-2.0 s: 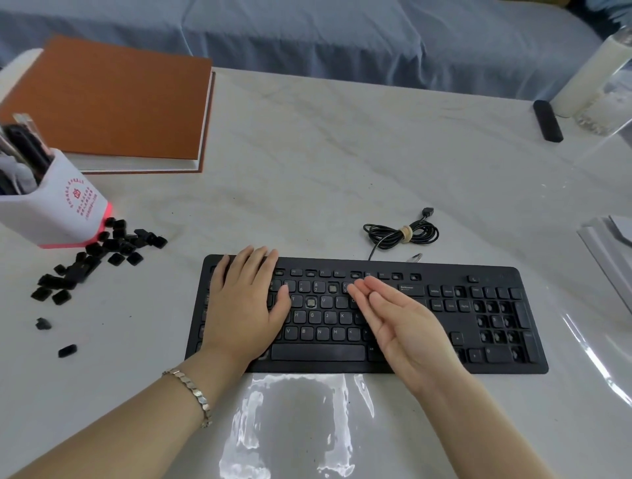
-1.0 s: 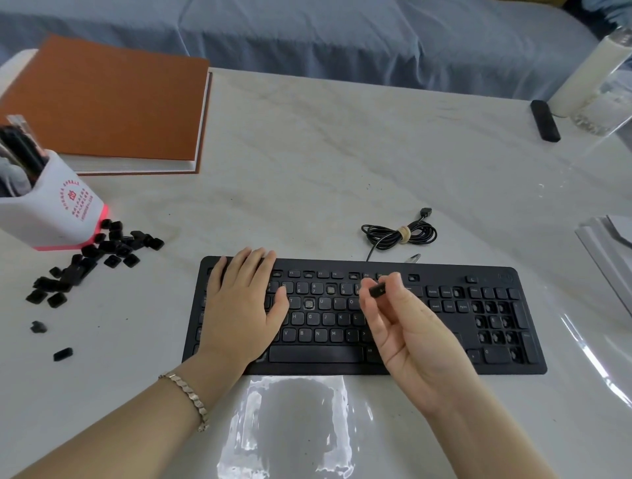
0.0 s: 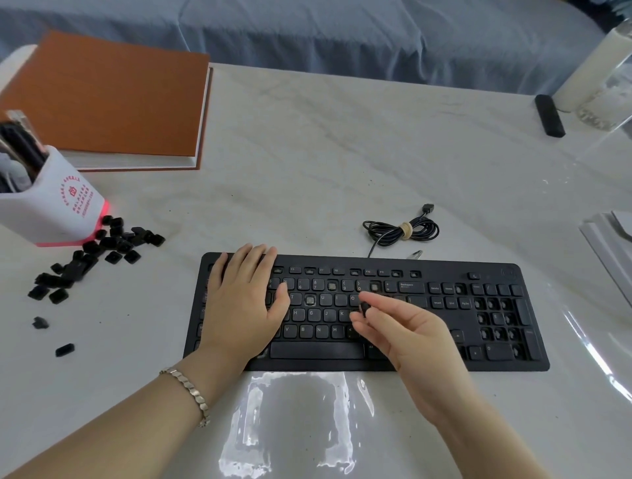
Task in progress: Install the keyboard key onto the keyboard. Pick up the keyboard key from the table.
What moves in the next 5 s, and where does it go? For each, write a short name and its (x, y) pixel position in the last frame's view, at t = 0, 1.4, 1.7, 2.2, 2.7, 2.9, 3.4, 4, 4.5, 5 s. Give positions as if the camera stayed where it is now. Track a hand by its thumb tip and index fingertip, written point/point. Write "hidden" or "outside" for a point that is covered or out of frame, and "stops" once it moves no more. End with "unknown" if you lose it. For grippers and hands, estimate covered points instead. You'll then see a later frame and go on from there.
small black keycap: (363, 307) (355, 271) stops
small black keycap: (65, 350) (65, 350) (65, 350) (65, 350) (65, 350) (47, 356) outside (76, 320) (171, 316) (215, 315)
small black keycap: (41, 323) (41, 323) (41, 323) (41, 323) (41, 323) (41, 323) (92, 314) (168, 300) (228, 305) (269, 313)
left hand: (279, 281)/(269, 256) (280, 282)/(270, 256) (280, 281)/(270, 258) (283, 283)/(276, 261) (99, 338)/(89, 323) (68, 352)/(72, 355) outside (85, 331)/(92, 308) (188, 322)/(186, 299) (232, 321)/(234, 299)
right hand: (364, 310)/(357, 294) (356, 265)/(350, 261) (360, 281)/(357, 274) (352, 297)/(355, 284) (192, 296)/(184, 290) (132, 298)/(122, 295) (64, 325)/(48, 322) (158, 309)/(142, 293) (224, 317)/(206, 303) (257, 331)/(255, 313)

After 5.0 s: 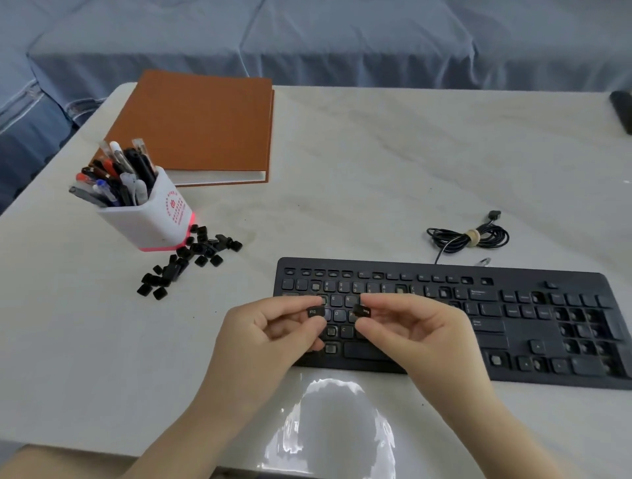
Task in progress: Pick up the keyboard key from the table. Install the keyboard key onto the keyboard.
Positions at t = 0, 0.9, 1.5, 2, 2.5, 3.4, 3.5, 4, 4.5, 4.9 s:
small black keycap: (316, 311) (380, 317) (460, 277) (467, 278) stops
small black keycap: (362, 311) (440, 330) (535, 333) (505, 301) (481, 277) (491, 275) (483, 278) (411, 298) (352, 300) (274, 282)
left hand: (325, 318)/(332, 297) (387, 323)/(397, 308) (466, 278)/(461, 273) (472, 276)/(473, 270) (466, 277)/(465, 267) (450, 281)/(457, 273) (437, 283)/(447, 272) (415, 308)/(424, 280) (356, 304)/(355, 293) (276, 286)/(278, 274)
right hand: (350, 328)/(357, 309) (432, 339)/(443, 335) (513, 333)/(524, 327) (521, 304)/(506, 299) (470, 270)/(477, 275) (494, 276)/(481, 267) (510, 284)/(487, 269) (416, 291)/(402, 269) (365, 295)/(353, 272) (381, 267)/(382, 266)

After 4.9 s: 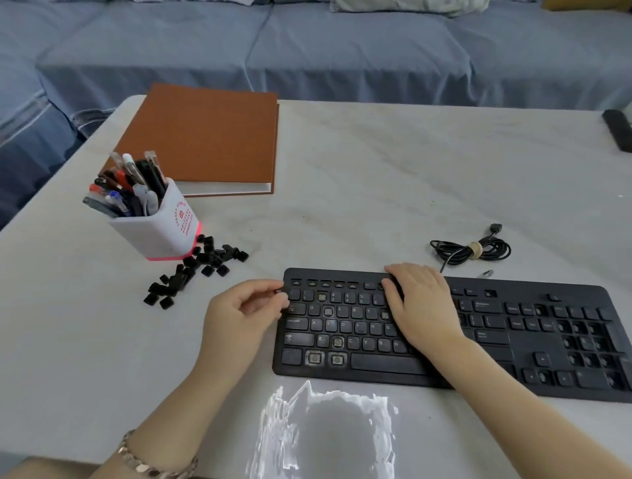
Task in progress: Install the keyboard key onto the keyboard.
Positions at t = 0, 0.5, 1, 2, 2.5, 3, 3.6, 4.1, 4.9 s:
small black keycap: (281, 292) (291, 278) (296, 280) stops
left hand: (283, 297)/(286, 285) (290, 280)/(296, 273) (294, 282)/(300, 276) (293, 279)/(300, 278) (301, 275)/(297, 269) (297, 278)/(289, 270) (300, 277)/(293, 270) (297, 278)/(292, 270) (241, 278)/(235, 264)

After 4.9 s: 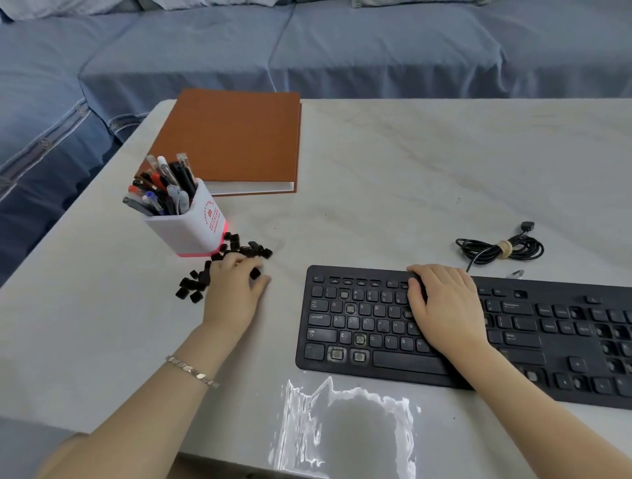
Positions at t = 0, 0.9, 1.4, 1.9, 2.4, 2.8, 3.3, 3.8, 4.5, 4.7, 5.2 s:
square black keycap: hidden (264, 285) (280, 284) (345, 290) (367, 292) (352, 316) (400, 314) (509, 318) outside outside outside
square black keycap: hidden hidden hidden hidden hidden (326, 336) (364, 333) (423, 341) (445, 333) (452, 331) (469, 324)
left hand: (266, 274)/(260, 260) (272, 286)/(270, 282) (280, 276)/(288, 271) (342, 289)/(356, 279) (360, 303)/(372, 275) (343, 313)/(361, 306) (385, 306)/(404, 296) (439, 327)/(456, 309) (481, 321)/(491, 324) (480, 324)/(488, 328) (475, 326)/(487, 319)
right hand: (415, 277)/(414, 272) (414, 276)/(414, 272) (415, 276)/(413, 272) (414, 276)/(412, 272) (414, 276)/(412, 273) (415, 277)/(412, 272) (380, 317)/(371, 292) (482, 322)/(489, 310) outside outside outside/(627, 340)

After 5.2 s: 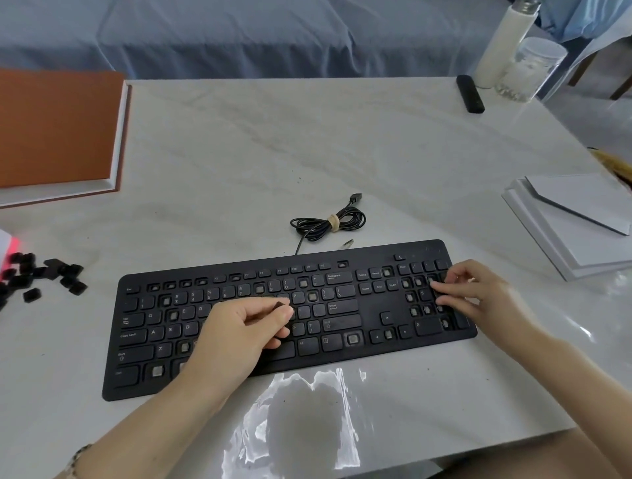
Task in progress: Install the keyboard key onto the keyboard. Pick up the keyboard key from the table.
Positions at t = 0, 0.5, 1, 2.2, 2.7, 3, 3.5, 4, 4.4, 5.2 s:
square black keycap: (436, 291) (437, 287) (430, 280) hidden hidden hidden hidden hidden hidden hidden
square black keycap: (279, 306) (305, 300) (307, 310) (415, 280) (411, 282) (411, 282) (409, 283) (407, 285) hidden hidden
left hand: (288, 306)/(294, 297) (303, 302)/(320, 288) (305, 317)/(308, 308) (283, 294)/(281, 269) (283, 293)/(280, 268) (283, 293)/(281, 268) (283, 293)/(282, 269) (282, 293)/(281, 269) (282, 299)/(281, 274) outside
right hand: (436, 300)/(429, 286) (443, 304)/(432, 285) (311, 316)/(307, 297) (414, 288)/(404, 272) (413, 289)/(404, 278) (412, 289)/(404, 278) (412, 288)/(401, 279) (406, 290)/(408, 282) (407, 296)/(406, 288) (120, 311)/(128, 317)

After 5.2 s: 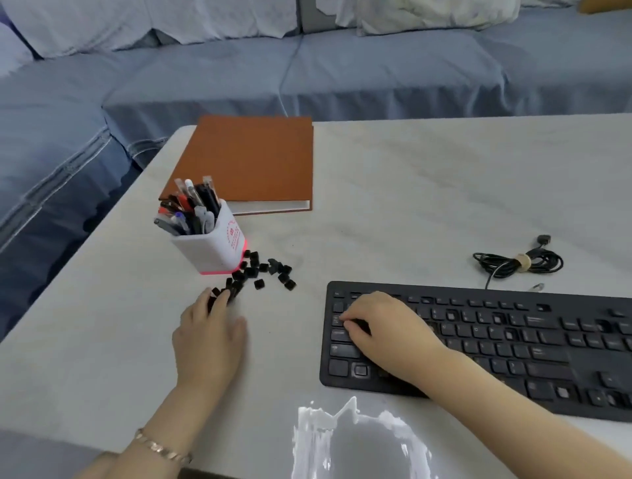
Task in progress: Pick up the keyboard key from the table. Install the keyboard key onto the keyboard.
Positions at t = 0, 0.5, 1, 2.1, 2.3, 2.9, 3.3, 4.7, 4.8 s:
square black keycap: (290, 284) (289, 284) (285, 293) (354, 302) (369, 312) (407, 336) (422, 340) outside outside
square black keycap: hidden (228, 325) (232, 332) (282, 336) (318, 327) hidden hidden (462, 357) (465, 357)
left hand: (234, 321)/(226, 294) (236, 325)/(237, 316) (242, 331)/(240, 325) (300, 310)/(309, 308) (362, 319)/(364, 306) (403, 326)/(415, 335) (414, 339)/(428, 347) (481, 356)/(465, 346) (485, 359)/(467, 349)
right hand: (345, 311)/(340, 317) (283, 285)/(274, 269) (282, 290)/(280, 283) (353, 299)/(344, 296) (369, 312)/(360, 302) (412, 343)/(403, 328) (415, 349)/(413, 327) outside/(627, 340) outside/(631, 335)

